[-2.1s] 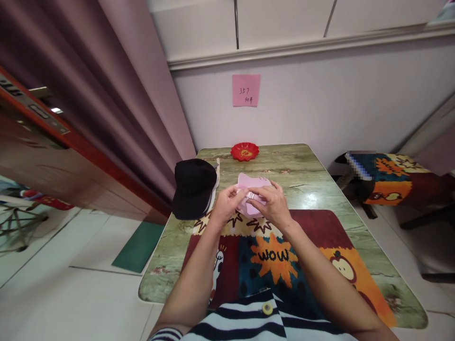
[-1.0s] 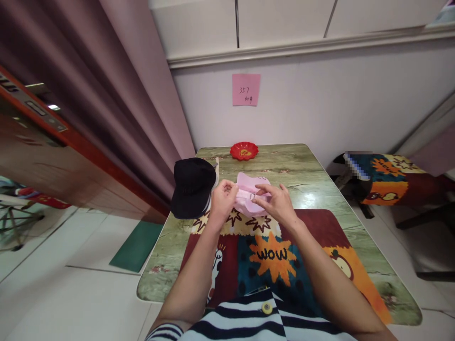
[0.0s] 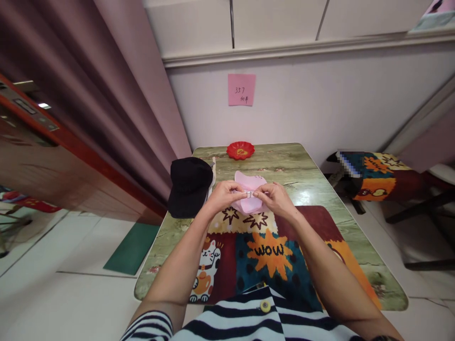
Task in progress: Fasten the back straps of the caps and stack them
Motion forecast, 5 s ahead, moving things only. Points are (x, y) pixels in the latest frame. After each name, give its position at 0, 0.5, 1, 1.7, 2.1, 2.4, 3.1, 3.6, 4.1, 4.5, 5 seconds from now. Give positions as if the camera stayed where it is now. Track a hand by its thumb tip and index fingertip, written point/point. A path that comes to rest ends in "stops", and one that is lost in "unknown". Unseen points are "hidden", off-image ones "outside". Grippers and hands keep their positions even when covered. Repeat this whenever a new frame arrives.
pink baseball cap: (249, 191) (251, 193) (255, 182) (247, 194) (268, 179) (295, 169) (300, 175) (299, 176) (304, 178) (305, 179) (307, 181)
left hand: (247, 195)/(244, 197) (221, 191)/(227, 182) (229, 178)/(231, 173) (219, 176)/(235, 174) (240, 198)/(246, 202) (252, 217)/(252, 215) (250, 216)/(252, 215) (249, 215)/(252, 216) (250, 215)/(252, 217) (251, 216)/(252, 217) (251, 220)/(254, 223)
right hand: (253, 194)/(256, 201) (284, 195)/(276, 187) (279, 184)/(275, 178) (274, 197)/(268, 200) (287, 201)/(290, 192) (304, 187)/(309, 185) (314, 192)/(327, 190) (313, 189)/(322, 188) (321, 197)/(326, 194) (312, 198)/(329, 195) unknown

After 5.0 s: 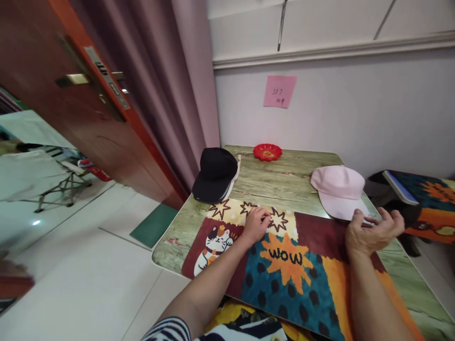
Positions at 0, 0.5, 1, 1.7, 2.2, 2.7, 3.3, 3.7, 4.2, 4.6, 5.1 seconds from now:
black baseball cap: (215, 173) (215, 173) (212, 175) (216, 171) (270, 185) (285, 205) (278, 192) (277, 203) (279, 206) stops
left hand: (269, 217)/(271, 221) (268, 219)/(271, 221) (236, 165)/(221, 151) (215, 156)/(206, 149) (268, 166)/(254, 158) (255, 175)/(267, 185) (271, 172)/(264, 170) (266, 183)/(264, 182) (280, 193)/(277, 191) (281, 189)/(279, 185) (291, 194)/(286, 188)

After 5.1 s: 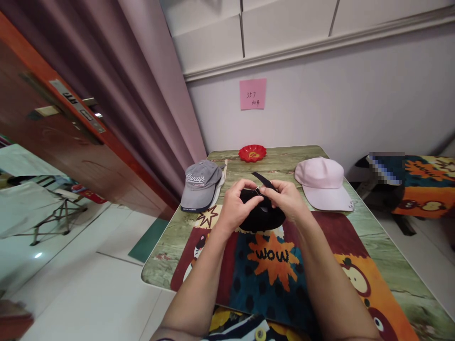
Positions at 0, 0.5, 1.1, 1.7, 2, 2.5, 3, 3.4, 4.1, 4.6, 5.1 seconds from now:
left hand: (261, 196)/(257, 190) (257, 192)/(256, 185) (256, 190)/(249, 182) (256, 191)/(249, 184) (256, 191)/(249, 183) (260, 196)/(253, 187) (262, 201)/(257, 192) (262, 200)/(253, 189) (243, 185)/(243, 189) (245, 182)/(248, 191) (259, 203)/(253, 196)
right hand: (259, 189)/(261, 194) (264, 178)/(261, 186) (264, 189)/(262, 197) (265, 192)/(263, 199) (265, 195)/(263, 202) (261, 193)/(262, 199) (262, 194)/(264, 200) (257, 192)/(260, 193) (257, 199)/(256, 193) (260, 198)/(256, 194) (262, 183)/(263, 197)

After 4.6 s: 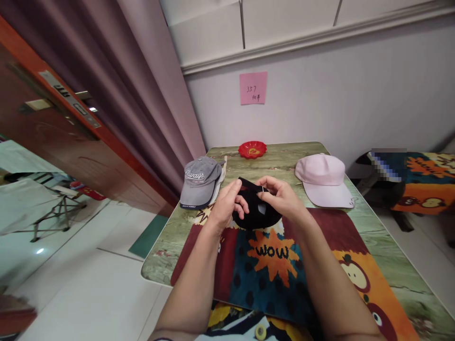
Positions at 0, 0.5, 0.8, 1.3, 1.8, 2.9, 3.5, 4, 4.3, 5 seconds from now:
left hand: (244, 179)/(247, 188) (259, 200)/(253, 193) (263, 200)/(256, 193) (260, 196)/(257, 186) (262, 196)/(257, 189) (259, 197)/(263, 192) (260, 195)/(261, 189) (259, 195)/(257, 188) (261, 192)/(254, 183) (257, 186)/(254, 196)
right hand: (260, 195)/(256, 191) (262, 180)/(263, 194) (262, 183)/(265, 193) (264, 182)/(266, 182) (263, 180)/(267, 187) (265, 190)/(265, 195) (258, 189)/(263, 185) (261, 195)/(255, 188) stops

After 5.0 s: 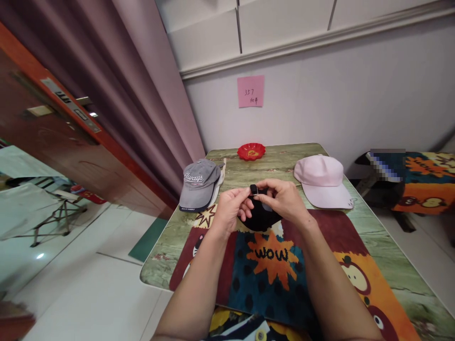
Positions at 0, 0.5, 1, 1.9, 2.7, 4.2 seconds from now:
black baseball cap: (259, 210) (258, 210) (258, 210) (257, 210) (257, 211) (248, 181)
left hand: (255, 188)/(252, 198) (257, 190)/(251, 198) (257, 190)/(251, 198) (250, 189)/(245, 196) (252, 190)/(252, 192) (243, 165)/(243, 165)
right hand: (257, 195)/(255, 190) (256, 198)/(252, 191) (257, 196)/(249, 190) (252, 195)/(250, 188) (253, 197)/(249, 187) (258, 178)/(260, 172)

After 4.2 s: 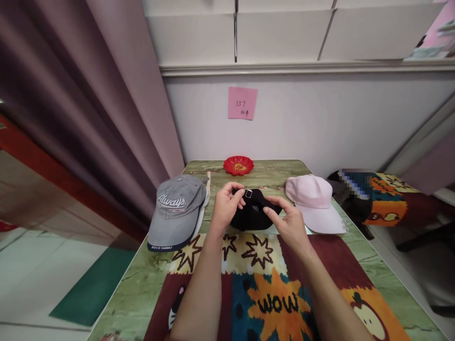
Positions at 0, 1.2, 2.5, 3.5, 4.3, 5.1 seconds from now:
left hand: (246, 190)/(243, 189) (251, 194)/(250, 193) (255, 200)/(251, 199) (247, 198)/(246, 199) (254, 200)/(252, 202) (225, 208)/(232, 190)
right hand: (265, 206)/(264, 198) (260, 195)/(258, 199) (254, 198)/(255, 203) (268, 193)/(269, 201) (252, 203)/(251, 197) (280, 208)/(267, 203)

